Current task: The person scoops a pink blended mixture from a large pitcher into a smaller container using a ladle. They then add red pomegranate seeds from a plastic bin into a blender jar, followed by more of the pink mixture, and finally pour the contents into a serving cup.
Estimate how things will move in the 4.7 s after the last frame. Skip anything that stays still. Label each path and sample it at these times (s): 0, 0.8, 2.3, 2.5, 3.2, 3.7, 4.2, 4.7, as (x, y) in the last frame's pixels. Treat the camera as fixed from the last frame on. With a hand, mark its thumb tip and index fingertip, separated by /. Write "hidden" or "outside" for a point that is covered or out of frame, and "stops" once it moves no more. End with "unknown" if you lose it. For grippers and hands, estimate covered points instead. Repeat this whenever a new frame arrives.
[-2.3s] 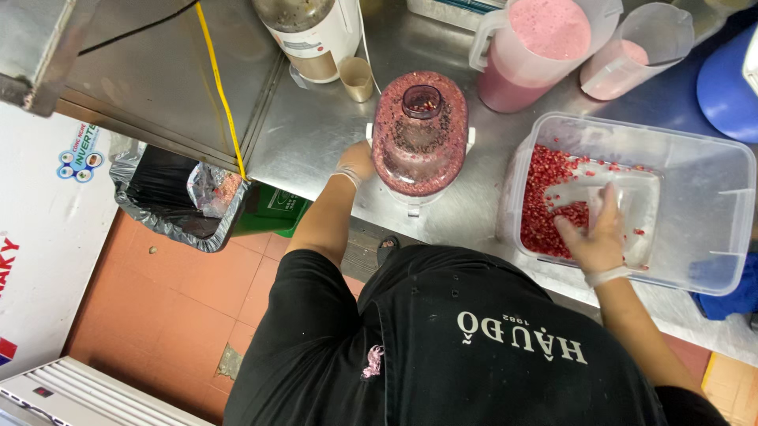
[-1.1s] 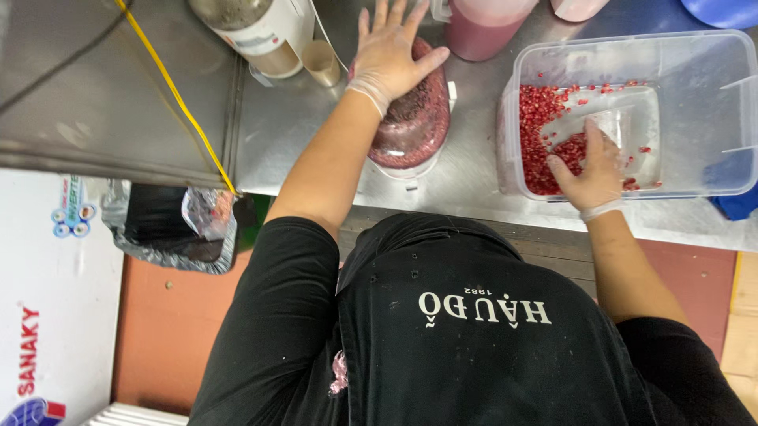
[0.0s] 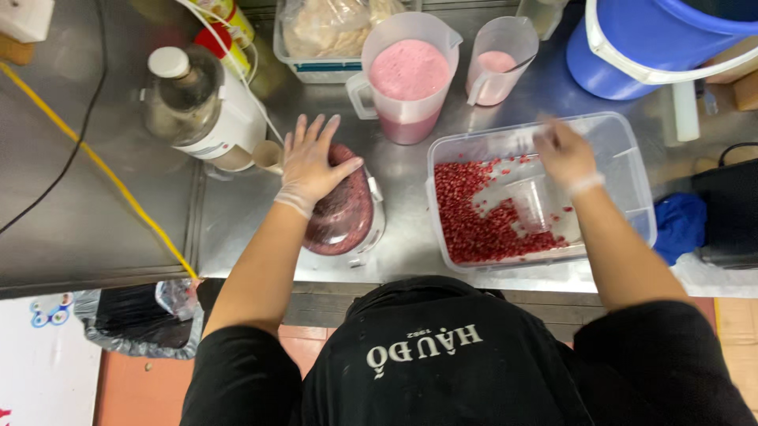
long metal spoon: hidden (485, 69) (437, 45) (420, 68) (484, 43) (523, 41) (454, 42) (450, 83)
left hand: (361, 165)/(335, 117) (372, 167)/(346, 129) (372, 156)/(348, 128) stops
right hand: (539, 141)/(544, 121) (493, 71)/(486, 66) (457, 41)/(445, 37) (448, 53)/(436, 54) (543, 23)/(526, 28) (558, 40)/(551, 36) (485, 51)/(474, 47) (487, 55)/(478, 61)

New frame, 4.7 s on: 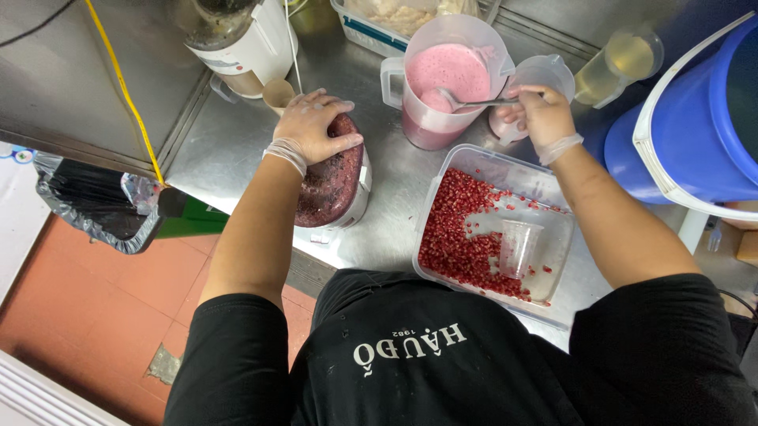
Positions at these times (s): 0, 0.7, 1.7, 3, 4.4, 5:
long metal spoon: (474, 104) (556, 102) (473, 83) (562, 89) (481, 88) (566, 98)
right hand: (522, 93)/(510, 95) (578, 123)/(572, 114) (510, 75)/(501, 77) (599, 104)/(590, 103) (543, 79)/(531, 78) (594, 118)/(587, 112)

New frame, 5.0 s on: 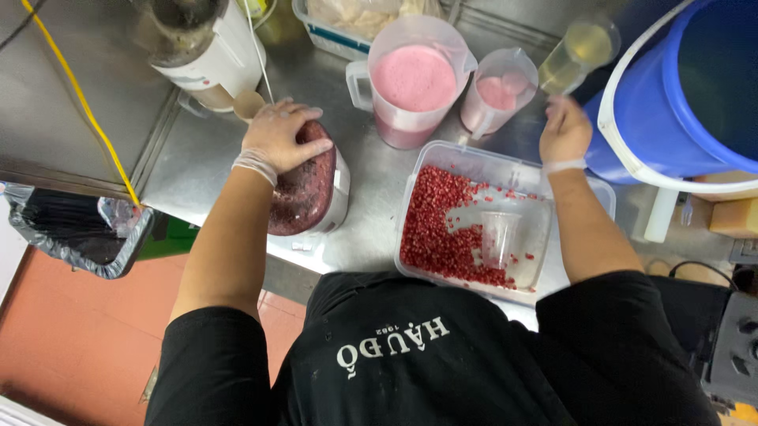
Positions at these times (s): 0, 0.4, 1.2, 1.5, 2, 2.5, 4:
long metal spoon: (531, 91) (473, 47) (436, 106) (430, 98) (531, 63) (539, 68) (454, 88)
right hand: (559, 109)/(552, 103) (527, 56)/(517, 52) (475, 90)/(466, 94) (481, 86)/(470, 90) (570, 82)/(560, 79) (593, 70)/(582, 70) (510, 71)/(500, 73)

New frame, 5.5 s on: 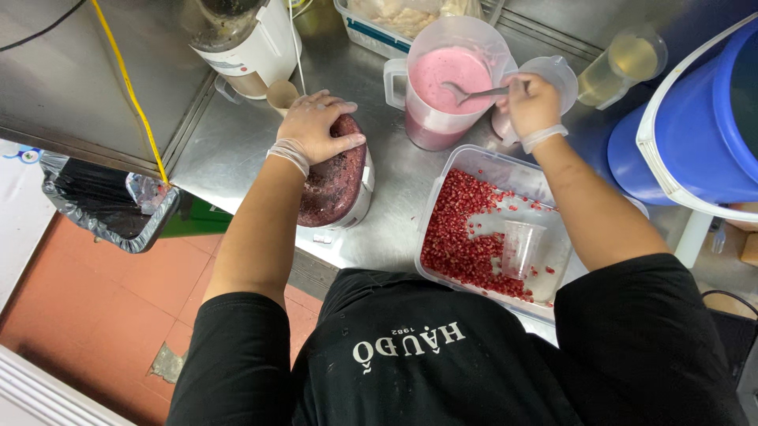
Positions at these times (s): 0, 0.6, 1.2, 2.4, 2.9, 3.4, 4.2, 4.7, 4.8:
long metal spoon: (480, 93) (485, 86) (567, 97) (460, 96) (541, 70) (573, 87) (478, 61) (459, 89) (464, 94)
right hand: (514, 78)/(505, 82) (546, 81)/(534, 81) (597, 113)/(588, 109) (503, 78)/(492, 81) (612, 71)/(600, 71) (610, 103)/(600, 101) (517, 40)/(503, 45) (499, 67)/(488, 74) (511, 74)/(500, 78)

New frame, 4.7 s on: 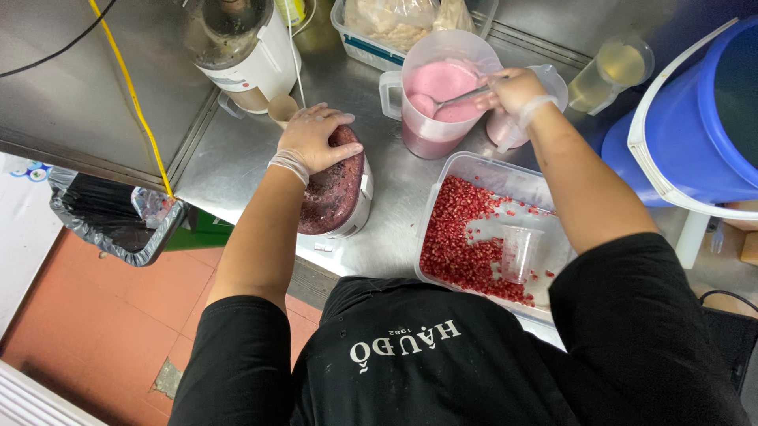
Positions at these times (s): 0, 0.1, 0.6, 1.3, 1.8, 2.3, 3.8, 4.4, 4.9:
long metal spoon: (455, 99) (460, 104) (543, 80) (570, 67) (481, 85) (462, 114) (504, 76) (455, 81) (463, 106)
right hand: (492, 77)/(482, 84) (504, 84)/(494, 88) (612, 75)/(596, 75) (624, 71)/(613, 71) (507, 69)/(502, 68) (500, 97)/(490, 103) (560, 56)/(551, 60) (490, 62)/(480, 66) (515, 88)/(504, 90)

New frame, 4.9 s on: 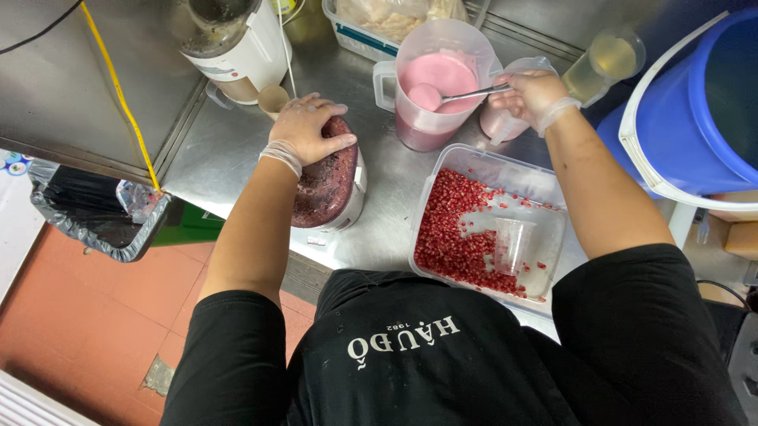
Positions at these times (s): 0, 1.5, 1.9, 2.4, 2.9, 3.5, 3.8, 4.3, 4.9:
long metal spoon: (458, 96) (482, 74) (466, 100) (457, 82) (550, 87) (495, 73) (469, 64) (441, 80) (479, 86)
right hand: (512, 78)/(500, 79) (502, 58)/(498, 56) (503, 72)/(493, 82) (510, 77)/(500, 80) (580, 100)/(573, 96) (542, 50)/(529, 58) (511, 41)/(497, 48) (477, 59)/(467, 65) (538, 69)/(526, 75)

